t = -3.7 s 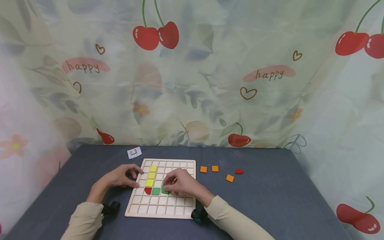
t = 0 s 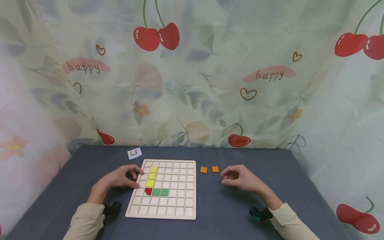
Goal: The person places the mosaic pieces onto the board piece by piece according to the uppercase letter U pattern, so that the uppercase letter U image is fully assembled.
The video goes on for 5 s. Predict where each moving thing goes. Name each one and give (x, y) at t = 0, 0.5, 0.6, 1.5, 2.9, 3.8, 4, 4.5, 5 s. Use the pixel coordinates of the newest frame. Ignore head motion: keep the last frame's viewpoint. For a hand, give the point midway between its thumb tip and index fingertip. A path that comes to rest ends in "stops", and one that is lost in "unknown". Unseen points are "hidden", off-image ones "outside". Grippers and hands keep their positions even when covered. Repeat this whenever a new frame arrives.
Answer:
red quarter-circle tile: (239, 172) (239, 172) (239, 172) (239, 171) (239, 169) (227, 174) (223, 176) (216, 181) (205, 187)
right hand: (221, 178) (235, 171) (237, 170) (237, 168) (235, 167) (225, 170) (222, 172) (215, 177) (206, 183)

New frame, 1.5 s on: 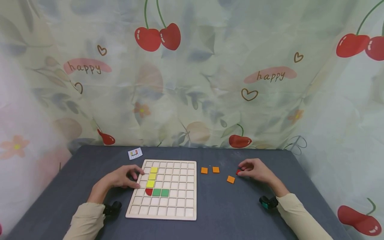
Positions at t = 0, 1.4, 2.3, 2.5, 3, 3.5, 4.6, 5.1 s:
red quarter-circle tile: (239, 172) (240, 170) (227, 175) (224, 176) (216, 181) (206, 188) (179, 192) (174, 191)
right hand: (237, 169) (236, 168) (226, 171) (223, 173) (216, 177) (206, 183) (180, 187) (175, 186)

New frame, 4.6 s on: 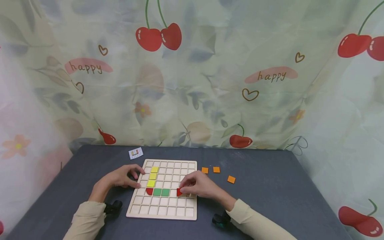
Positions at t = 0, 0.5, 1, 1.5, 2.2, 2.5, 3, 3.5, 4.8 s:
right hand: (181, 187) (175, 186) (175, 189) (175, 189) (175, 189) (175, 189) (175, 189) (178, 187) (218, 179)

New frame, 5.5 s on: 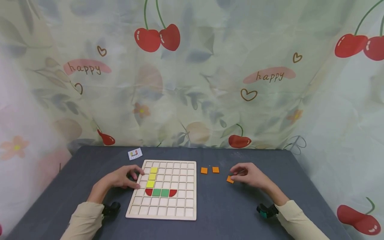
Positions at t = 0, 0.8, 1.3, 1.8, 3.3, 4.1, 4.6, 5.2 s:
orange square tile: (230, 179) (230, 179) (231, 179) (231, 178) (214, 176) (190, 179) (179, 181) (175, 182)
right hand: (230, 174) (227, 175) (227, 177) (227, 176) (213, 172) (190, 175) (180, 177) (174, 178)

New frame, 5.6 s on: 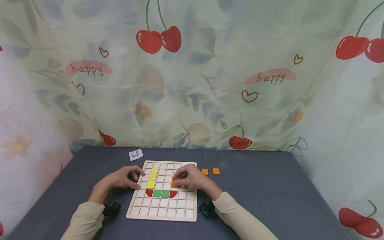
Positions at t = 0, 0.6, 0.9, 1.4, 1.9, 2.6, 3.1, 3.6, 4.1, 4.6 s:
right hand: (174, 180) (174, 182) (175, 182) (177, 181) (187, 175) (210, 169) stops

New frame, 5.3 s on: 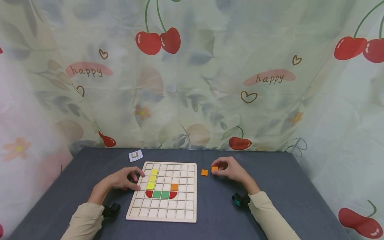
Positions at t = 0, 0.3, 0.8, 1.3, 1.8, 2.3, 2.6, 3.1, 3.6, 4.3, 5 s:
orange square tile: (214, 169) (212, 173) (208, 172) (196, 173) (187, 175) (181, 176) (178, 177) (176, 178) stops
right hand: (212, 168) (211, 168) (207, 168) (196, 170) (187, 171) (181, 172) (179, 173) (176, 173) (175, 175) (176, 176) (183, 173)

